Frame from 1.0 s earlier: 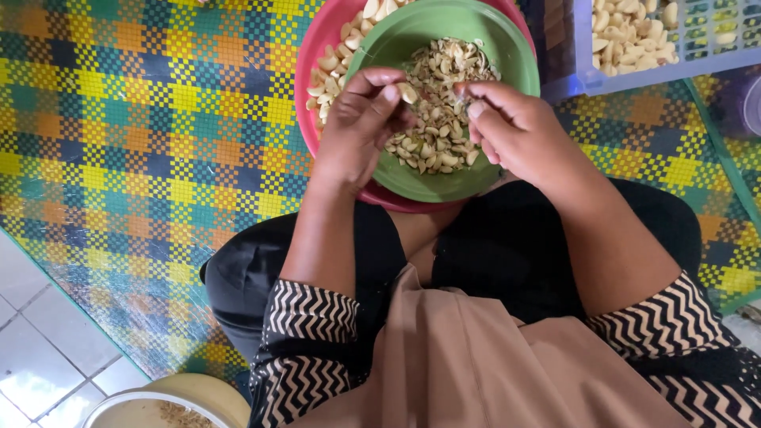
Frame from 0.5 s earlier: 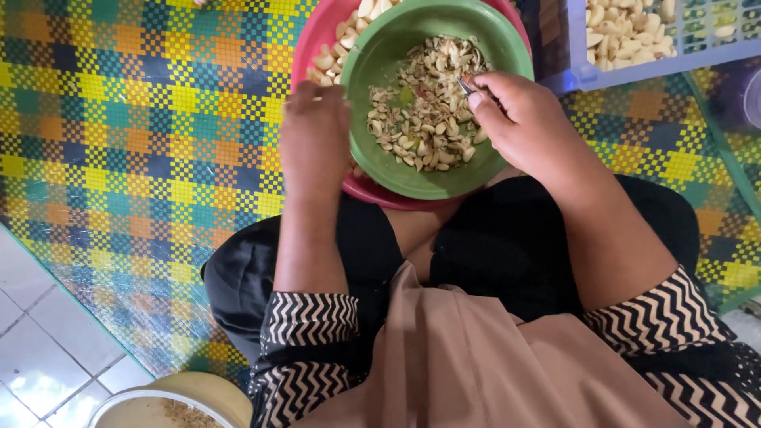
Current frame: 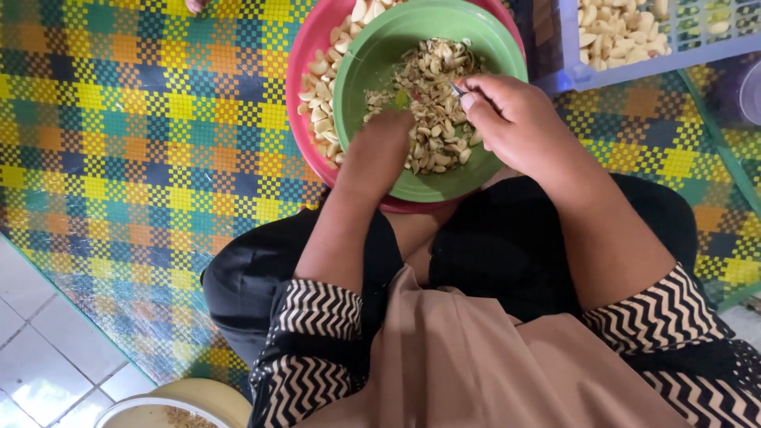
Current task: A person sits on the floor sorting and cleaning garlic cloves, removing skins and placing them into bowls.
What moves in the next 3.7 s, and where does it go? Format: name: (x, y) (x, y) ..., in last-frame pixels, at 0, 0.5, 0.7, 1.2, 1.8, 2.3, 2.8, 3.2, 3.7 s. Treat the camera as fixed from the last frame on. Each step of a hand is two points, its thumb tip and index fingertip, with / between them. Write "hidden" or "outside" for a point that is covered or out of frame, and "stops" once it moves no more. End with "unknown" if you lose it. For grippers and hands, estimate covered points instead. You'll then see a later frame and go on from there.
small metal knife: (458, 90) (443, 111) (441, 104) (449, 103) (438, 111) (441, 106) (450, 99) (454, 96) (436, 117)
clove with brownish skin: hidden (429, 95) (434, 95) (418, 90) (420, 93) (424, 96) (429, 104) (412, 94) (426, 98)
left hand: (392, 139)/(405, 138) (418, 104)/(431, 83) (423, 105)/(435, 86) (414, 101)/(419, 82) (415, 104)/(421, 87) (422, 106)/(424, 90) (424, 113)/(428, 98) (405, 101)/(405, 75) (414, 100)/(427, 81)
right hand: (466, 101)/(459, 83) (456, 120)/(439, 83) (453, 115)/(440, 84) (459, 111)/(445, 79) (447, 122)/(434, 88) (450, 112)/(440, 96) (457, 99)/(439, 93) (463, 107)/(459, 78) (450, 129)/(438, 86)

